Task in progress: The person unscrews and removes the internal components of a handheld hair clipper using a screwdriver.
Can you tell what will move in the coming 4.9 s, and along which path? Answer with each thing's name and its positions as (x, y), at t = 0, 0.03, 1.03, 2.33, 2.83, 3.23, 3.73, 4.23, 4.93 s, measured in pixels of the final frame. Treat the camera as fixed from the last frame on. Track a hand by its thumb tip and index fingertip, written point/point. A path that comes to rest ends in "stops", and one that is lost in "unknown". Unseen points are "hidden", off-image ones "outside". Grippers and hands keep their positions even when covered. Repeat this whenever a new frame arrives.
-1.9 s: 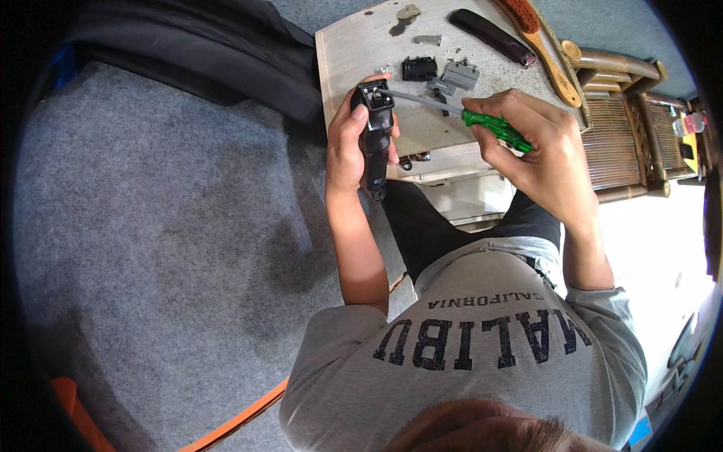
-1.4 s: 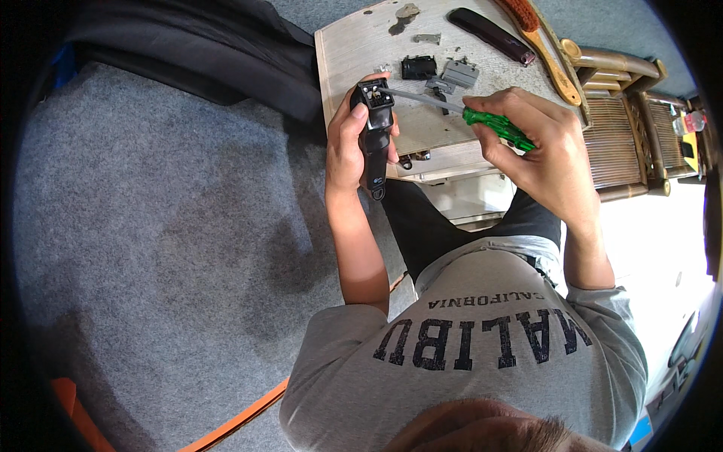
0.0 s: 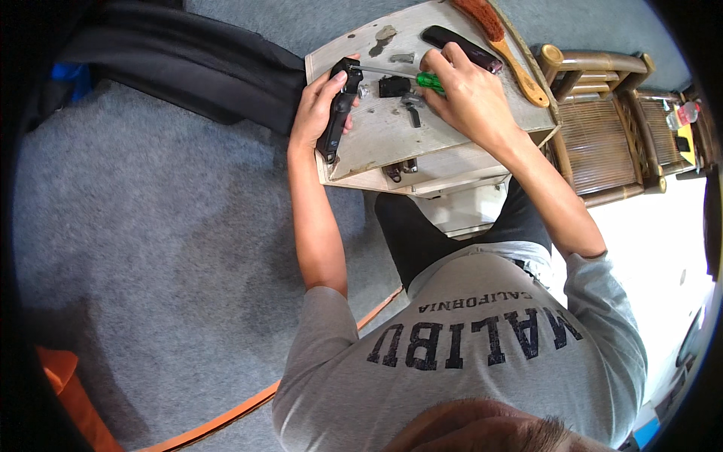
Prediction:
green-handled screwdriver: (418, 78) (419, 79) (433, 85) (432, 63) (409, 69) (445, 27) (435, 48) (439, 65) (427, 97)
black rectangular plastic cover: (394, 86) (394, 86) (394, 86) (394, 86) (396, 87) (416, 42) (419, 59) (419, 68) (419, 68)
left hand: (344, 72)/(358, 60) (344, 72)/(359, 60) (352, 80)/(367, 67) (347, 75)/(362, 65) (346, 76)/(363, 70) (348, 75)/(364, 65) (347, 74)/(364, 64) (346, 75)/(364, 65) (342, 83)/(369, 76)
right hand: (424, 92)/(435, 71) (424, 92)/(436, 73) (432, 94)/(442, 80) (419, 80)/(433, 69) (403, 90)/(415, 70) (423, 45)/(438, 39) (430, 58)/(440, 43) (433, 77)/(439, 55) (429, 107)/(426, 94)

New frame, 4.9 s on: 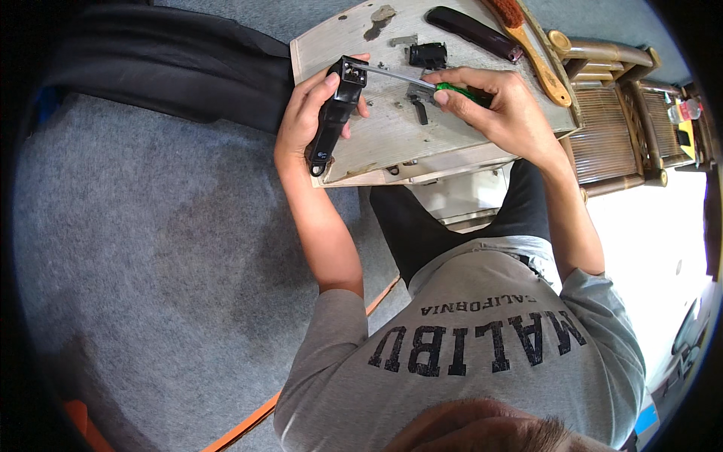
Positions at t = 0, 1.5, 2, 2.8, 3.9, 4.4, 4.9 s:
green-handled screwdriver: (436, 87) (422, 90) (422, 99) (425, 106) (416, 104) (422, 98) (420, 98)
left hand: (336, 71)/(366, 61) (354, 73)/(369, 58) (353, 74)/(368, 59) (354, 76)/(367, 55) (335, 71)/(361, 53) (347, 74)/(361, 51) (350, 76)/(362, 53)
right hand: (439, 100)/(434, 83) (428, 99)/(428, 66) (431, 104)/(424, 70) (422, 110)/(419, 76) (425, 119)/(411, 96) (435, 96)/(406, 91) (421, 110)/(423, 82)

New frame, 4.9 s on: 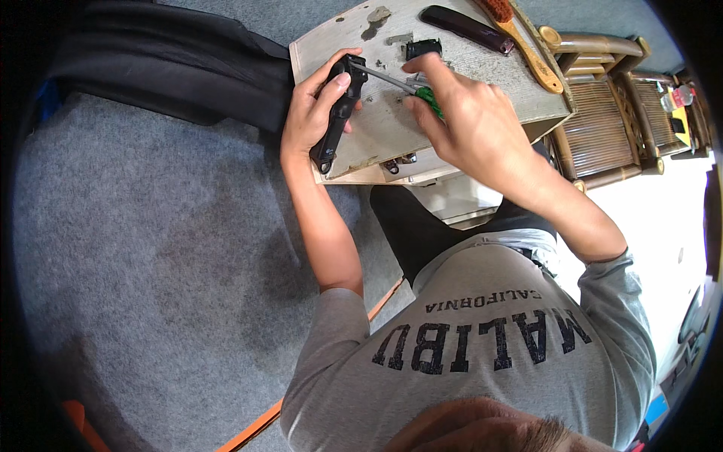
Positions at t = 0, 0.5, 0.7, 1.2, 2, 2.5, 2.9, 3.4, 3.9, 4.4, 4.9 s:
green-handled screwdriver: (418, 92) (417, 92) (415, 91) (409, 89) (423, 88) (423, 88) (429, 81) (447, 66) (380, 45) (383, 38) (402, 25)
small black inner clipper part: hidden hidden hidden hidden hidden hidden hidden hidden (363, 62) (363, 58) (376, 44)
left hand: (349, 74)/(360, 52) (347, 74)/(359, 52) (346, 72)/(358, 51) (347, 72)/(359, 51) (347, 73)/(360, 51) (348, 73)/(360, 52) (347, 69)/(360, 50) (346, 68)/(360, 55) (343, 74)/(361, 89) (348, 77)/(362, 94) (347, 75)/(364, 86)
right hand: (419, 103)/(420, 76) (428, 109)/(409, 65) (431, 111)/(413, 67) (425, 111)/(414, 62) (421, 95)/(401, 38) (418, 95)/(410, 48) (432, 88)/(437, 72) (436, 75)/(450, 63) (363, 65)/(359, 51) (367, 60)/(363, 51) (377, 39)/(378, 32)

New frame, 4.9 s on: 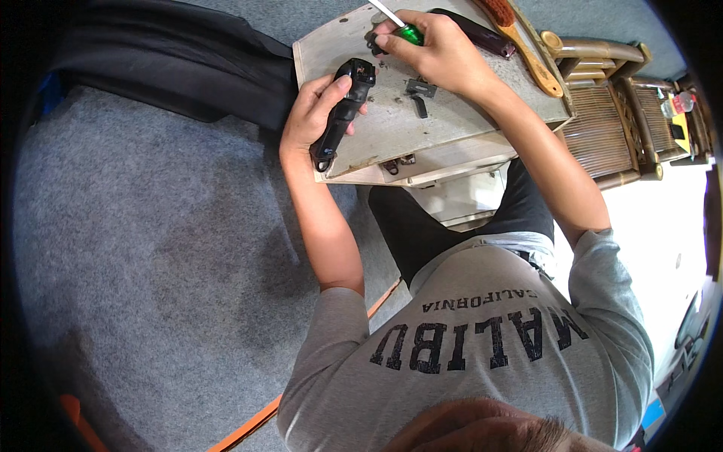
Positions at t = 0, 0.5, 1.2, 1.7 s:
green-handled screwdriver: (403, 27) (459, 56) (473, 52) (470, 53)
small black inner clipper part: (377, 46) (432, 62) (456, 46) (445, 49)
left hand: (347, 76)/(364, 87) (344, 76)/(367, 80) (343, 75)/(366, 78) (323, 69)/(364, 75)
right hand: (378, 41)/(379, 34) (435, 57)/(418, 45) (461, 46)/(442, 36) (456, 47)/(439, 44)

